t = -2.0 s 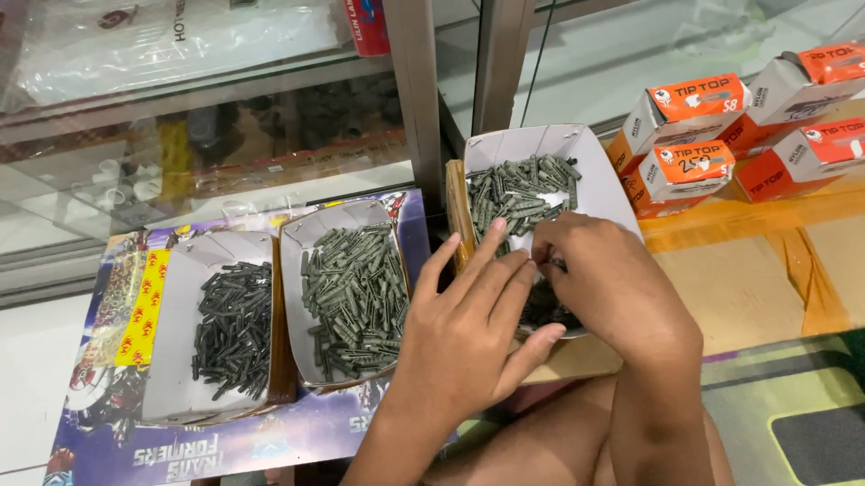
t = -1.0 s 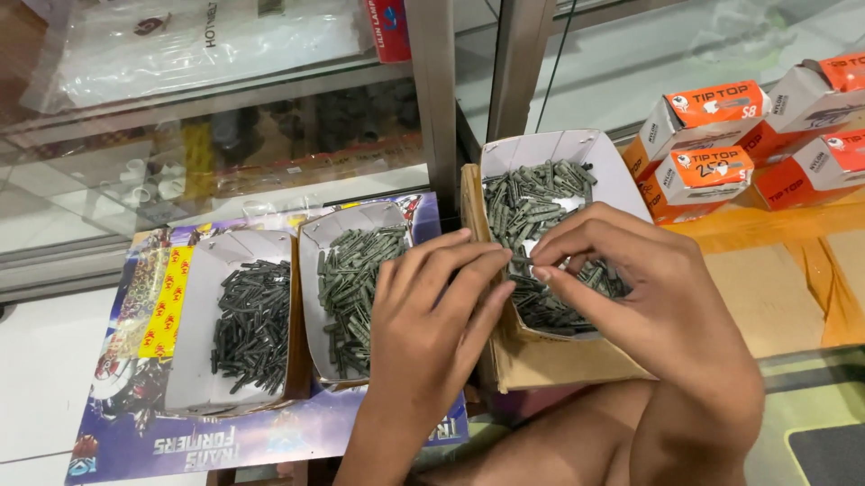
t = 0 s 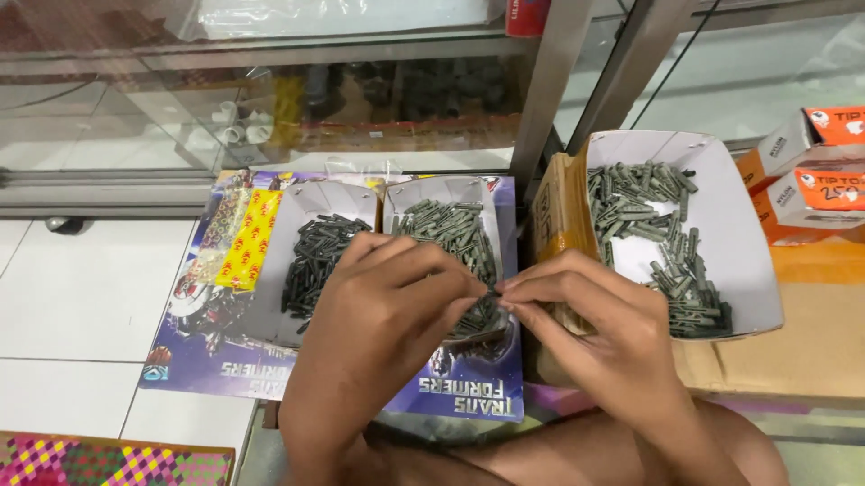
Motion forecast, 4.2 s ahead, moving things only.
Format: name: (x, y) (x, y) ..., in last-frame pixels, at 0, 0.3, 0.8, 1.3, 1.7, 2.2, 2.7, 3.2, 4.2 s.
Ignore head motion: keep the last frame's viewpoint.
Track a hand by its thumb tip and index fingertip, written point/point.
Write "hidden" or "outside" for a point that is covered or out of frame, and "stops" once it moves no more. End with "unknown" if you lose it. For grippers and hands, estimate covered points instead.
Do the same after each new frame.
dark gray wall plug: (493, 293) (423, 319) (334, 294) hidden hidden hidden hidden hidden hidden
left hand: (467, 305)/(470, 300) (402, 328)/(407, 317) (317, 303)/(329, 297) (297, 280)/(324, 274) (293, 273)/(319, 267) (411, 324)/(431, 305) (587, 315)/(602, 281) (646, 314)/(641, 277) (645, 293)/(643, 267)
right hand: (510, 318)/(507, 302) (444, 338)/(439, 325) (350, 302)/(342, 300) (348, 274)/(347, 286) (342, 263)/(341, 278) (433, 340)/(427, 327) (628, 289)/(630, 280) (673, 280)/(669, 280) (703, 277)/(702, 240)

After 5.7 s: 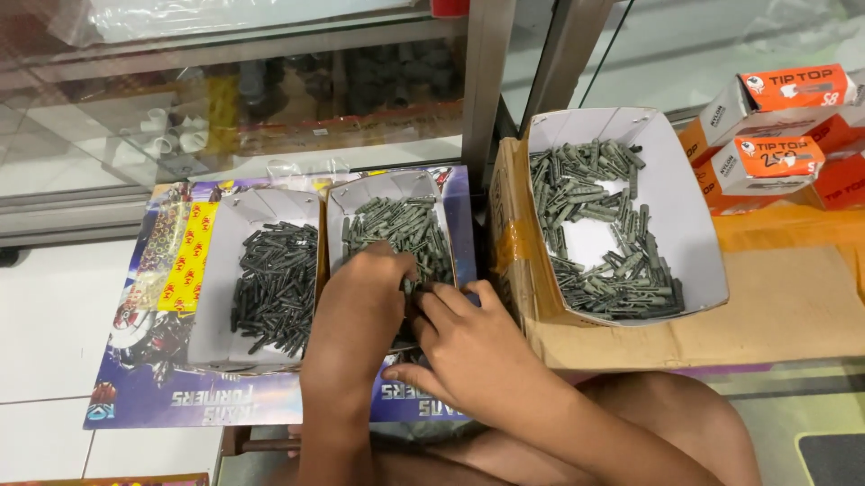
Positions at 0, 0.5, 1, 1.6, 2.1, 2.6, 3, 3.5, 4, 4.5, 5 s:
dark gray wall plug: hidden hidden hidden hidden hidden (616, 247) (555, 259) (470, 274) (393, 307) (336, 299) (286, 299)
left hand: (389, 291)/(409, 279) (428, 263)/(437, 249) (630, 311)/(628, 273) (674, 330)/(646, 281) (653, 325)/(644, 277) (587, 277)/(586, 245) (552, 282)/(561, 249) (461, 293)/(476, 271) (384, 316)/(390, 308) (330, 319)/(340, 298) (283, 309)/(294, 298)
right hand: (388, 373)/(428, 325) (435, 381)/(449, 318) (659, 238)/(647, 219) (651, 269)/(629, 230) (647, 258)/(629, 245) (635, 269)/(629, 251) (579, 277)/(572, 257) (489, 296)/(482, 281) (410, 329)/(404, 316) (363, 323)/(350, 310) (309, 357)/(294, 309)

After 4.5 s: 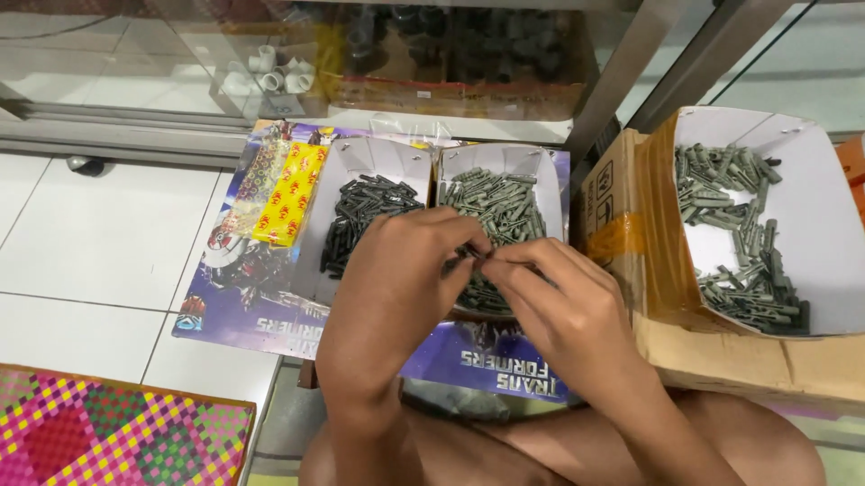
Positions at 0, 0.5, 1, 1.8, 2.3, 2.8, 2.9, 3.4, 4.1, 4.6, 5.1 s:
dark gray wall plug: (477, 254) (416, 247) (392, 245) hidden hidden hidden hidden hidden hidden hidden hidden
left hand: (469, 272)/(484, 253) (411, 256)/(422, 247) (372, 243)/(383, 234) (452, 321)/(444, 278) unknown
right hand: (497, 282)/(490, 266) (430, 306)/(424, 258) (388, 291)/(402, 268) (465, 324)/(469, 298) (797, 321)/(780, 289) (827, 271)/(821, 243) (832, 252)/(829, 230) (795, 240)/(767, 219) (776, 242)/(756, 223) (818, 227)/(804, 196) (810, 258)/(825, 225)

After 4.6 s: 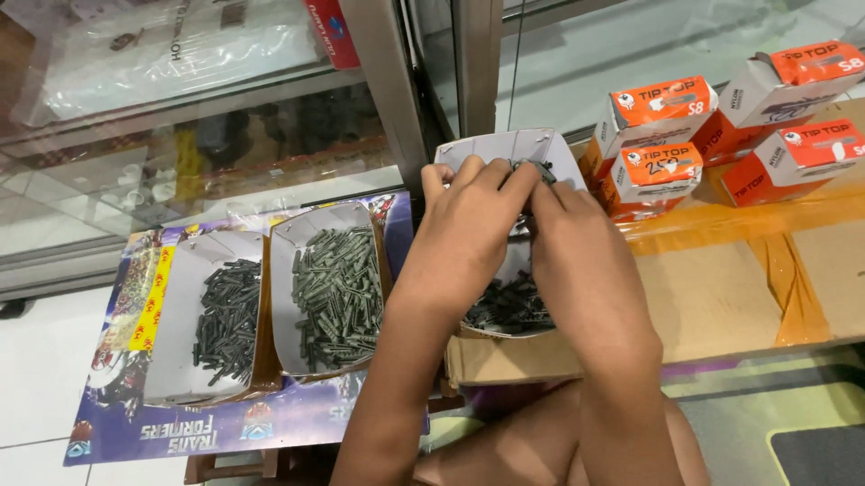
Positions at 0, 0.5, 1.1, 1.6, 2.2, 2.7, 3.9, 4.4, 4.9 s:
gray-green wall plug: hidden (456, 258) (310, 320) (286, 319) hidden hidden hidden hidden hidden
left hand: (492, 204)/(524, 194) (438, 263)/(460, 223) (306, 333)/(308, 314) (279, 332)/(285, 317) (291, 330)/(294, 317) (300, 334)/(308, 320) (443, 318)/(446, 302) (485, 239)/(484, 245) (481, 227)/(487, 220)
right hand: (549, 232)/(530, 209) (474, 284)/(463, 257) (331, 351)/(317, 333) (320, 350)/(289, 332) (297, 374)/(326, 354) (305, 406)/(338, 359) (518, 241)/(508, 218) (500, 275)/(504, 254) (512, 262)/(516, 249)

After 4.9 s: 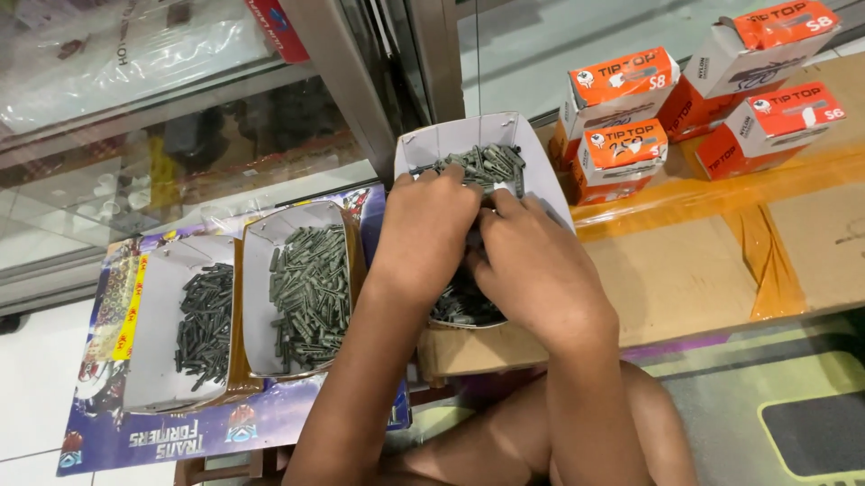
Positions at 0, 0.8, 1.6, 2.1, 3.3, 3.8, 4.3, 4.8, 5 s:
dark gray wall plug: hidden hidden (425, 246) (323, 297) (222, 347) (171, 377) (135, 376) hidden hidden
left hand: (452, 217)/(458, 210) (452, 203)/(454, 200) (417, 232)/(401, 235) (315, 291)/(309, 297) (207, 367)/(210, 342) (172, 393)/(174, 368) (151, 384)/(151, 368) (153, 365)/(165, 350) (152, 361)/(168, 348)
right hand: (483, 251)/(488, 237) (478, 255)/(490, 241) (442, 259)/(436, 234) (339, 317)/(329, 301) (254, 364)/(251, 358) (185, 401)/(169, 397) (131, 379)/(134, 381) (187, 347)/(188, 352) (194, 343)/(190, 352)

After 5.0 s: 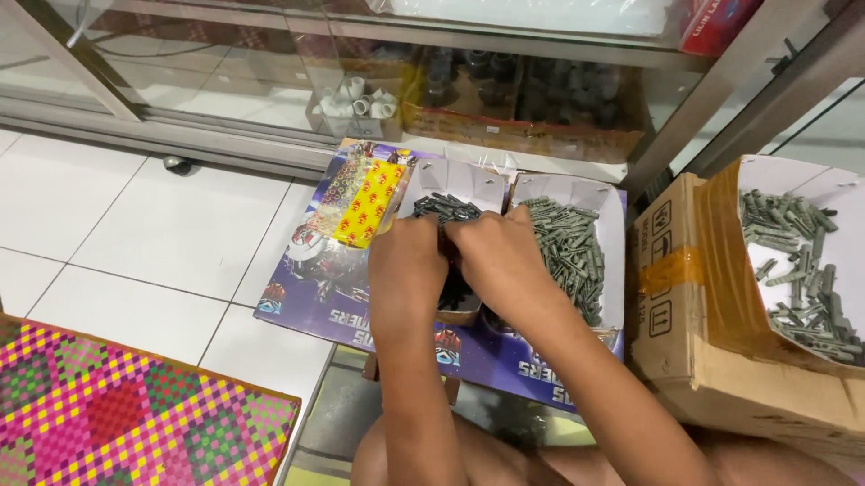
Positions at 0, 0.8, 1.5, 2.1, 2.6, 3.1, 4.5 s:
left hand: (427, 247)/(435, 242) (595, 296)/(608, 221) (854, 327)/(843, 299) (789, 260)/(802, 269) (753, 266)/(777, 273) (776, 266)/(792, 267) (774, 281)/(801, 262)
right hand: (471, 248)/(463, 255) (642, 309)/(642, 295) outside (821, 303)/(802, 288) (824, 305)/(810, 305) (850, 297)/(837, 284) (848, 319)/(842, 272)

